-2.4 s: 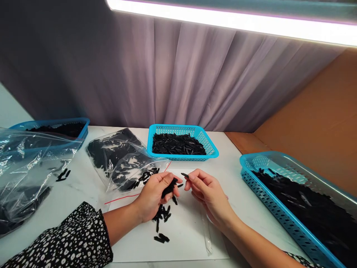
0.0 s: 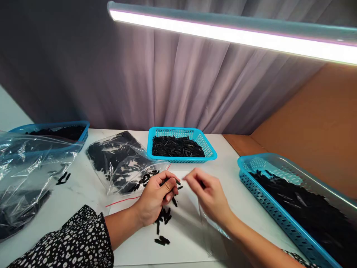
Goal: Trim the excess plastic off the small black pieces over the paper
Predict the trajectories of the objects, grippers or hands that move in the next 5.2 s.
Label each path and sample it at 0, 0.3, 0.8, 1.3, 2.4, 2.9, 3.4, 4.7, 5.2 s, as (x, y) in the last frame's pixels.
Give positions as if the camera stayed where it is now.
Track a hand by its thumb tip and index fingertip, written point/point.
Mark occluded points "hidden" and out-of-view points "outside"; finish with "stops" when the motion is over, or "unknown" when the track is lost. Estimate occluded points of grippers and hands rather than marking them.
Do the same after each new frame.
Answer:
white craft knife: (204, 226) (204, 226) (194, 227) (213, 233) (209, 235) (211, 233) (211, 235) (225, 229) (213, 236)
handful of small black plastic pieces: (167, 185) (166, 192) (168, 199) (170, 199) (170, 199) (170, 200) (170, 199) (168, 193) (172, 199)
left hand: (180, 177)/(177, 182) (177, 177)/(173, 186) (181, 185)/(176, 196) (183, 184)/(179, 195) (183, 184)/(179, 195) (182, 184)/(179, 195) (183, 184)/(179, 195) (182, 181)/(181, 191) (184, 184)/(181, 198)
right hand: (186, 174)/(186, 181) (194, 151)/(185, 143) (203, 200)/(205, 213) (191, 204)/(189, 207) (192, 204)/(187, 210) (193, 206)/(188, 210) (191, 204)/(186, 210) (201, 191)/(191, 192) (201, 211)/(191, 215)

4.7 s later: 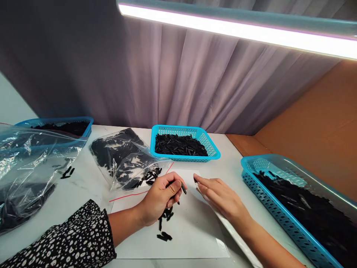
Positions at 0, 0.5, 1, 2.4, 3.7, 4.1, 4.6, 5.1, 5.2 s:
white craft knife: (230, 227) (219, 233) (219, 236) (225, 227) (206, 228) stops
handful of small black plastic pieces: (172, 190) (176, 196) (176, 200) (175, 196) (175, 193) (173, 188) stops
left hand: (186, 179)/(185, 189) (188, 182)/(185, 196) (190, 184)/(185, 198) (189, 182)/(186, 195) (182, 176)/(182, 168) (182, 174)/(177, 176) (182, 175)/(177, 174) (183, 175)/(176, 179) (182, 174)/(175, 178)
right hand: (204, 190)/(195, 191) (205, 209)/(195, 212) (202, 210)/(194, 214) (205, 189)/(196, 190) (179, 181)/(175, 182) (188, 177)/(183, 174) (189, 175)/(185, 176) (192, 173)/(190, 184) (191, 174)/(186, 179)

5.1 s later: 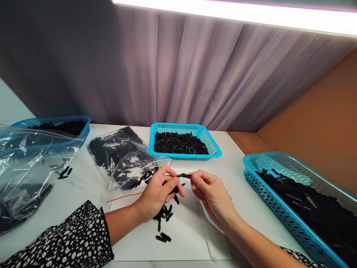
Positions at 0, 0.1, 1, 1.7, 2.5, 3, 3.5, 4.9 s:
white craft knife: (206, 231) (206, 231) (206, 231) (206, 231) (206, 231) (191, 236) (222, 226) (210, 234)
handful of small black plastic pieces: (172, 190) (170, 188) (167, 185) (167, 182) (168, 187) (167, 189) (173, 198) (173, 200)
left hand: (181, 175)/(175, 178) (180, 173)/(173, 178) (181, 180)/(175, 183) (182, 178)/(178, 176) (183, 183)/(179, 183) (182, 184)/(179, 183) (182, 189)/(177, 187) (186, 187)/(179, 188)
right hand: (191, 173)/(189, 184) (190, 174)/(185, 179) (183, 179)/(181, 186) (188, 174)/(184, 172) (194, 154)/(184, 154) (195, 206)/(196, 212) (195, 192)/(196, 194) (194, 200)/(187, 205)

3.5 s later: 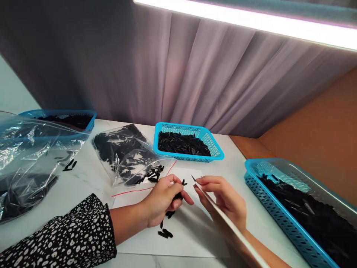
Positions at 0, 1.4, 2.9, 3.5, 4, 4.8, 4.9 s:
white craft knife: (229, 222) (215, 229) (221, 224) stops
handful of small black plastic pieces: (177, 195) (177, 197) (176, 192) (169, 180) (167, 180) (167, 175) (166, 175)
left hand: (186, 186)/(181, 185) (190, 184)/(183, 186) (191, 187)/(183, 184) (179, 164)/(177, 168) (179, 165)/(177, 169) (182, 170)/(179, 175) (180, 168)/(177, 177)
right hand: (199, 190)/(200, 192) (198, 197)/(191, 202) (198, 181)/(192, 182) (181, 175)/(183, 177) (187, 173)/(184, 175) (194, 171)/(185, 168) (195, 169)/(187, 166)

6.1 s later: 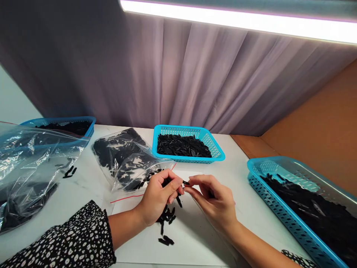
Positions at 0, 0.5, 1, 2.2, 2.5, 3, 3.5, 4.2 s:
left hand: (183, 177)/(179, 186) (179, 173)/(175, 184) (181, 174)/(177, 172) (181, 171)/(183, 184) (180, 170)/(184, 176) (184, 175)/(180, 186) stops
right hand: (188, 186)/(190, 184) (192, 182)/(188, 188) (189, 181)/(188, 181) (190, 179)/(184, 177) (190, 177)/(185, 179) (194, 173)/(190, 180) (192, 174)/(193, 184) (186, 182)/(190, 194)

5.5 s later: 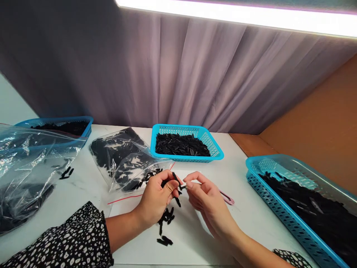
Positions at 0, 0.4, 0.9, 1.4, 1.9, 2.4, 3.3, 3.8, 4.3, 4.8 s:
handful of small black plastic pieces: (165, 183) (166, 186) (169, 189) (168, 186) (167, 185) (168, 187) (169, 186) (168, 190) stops
small black plastic piece: (175, 177) (178, 183) (179, 184) (180, 183) (178, 182) (178, 183) (180, 182) (181, 185) stops
left hand: (184, 177)/(181, 184) (182, 182)/(178, 192) (178, 183)/(175, 194) (181, 182)/(177, 192) (179, 179)/(174, 192) (176, 180)/(173, 192) (186, 180)/(178, 191) (179, 183)/(177, 195) (175, 185)/(178, 198) (180, 186)/(180, 197)
right hand: (185, 180)/(185, 187) (185, 188)/(180, 188) (186, 189)/(183, 195) (189, 187)/(187, 193) (186, 188)/(181, 190) (185, 187)/(181, 191) (190, 190)/(189, 192) (187, 190)/(187, 194) (187, 193)/(187, 198) (188, 194)/(188, 199)

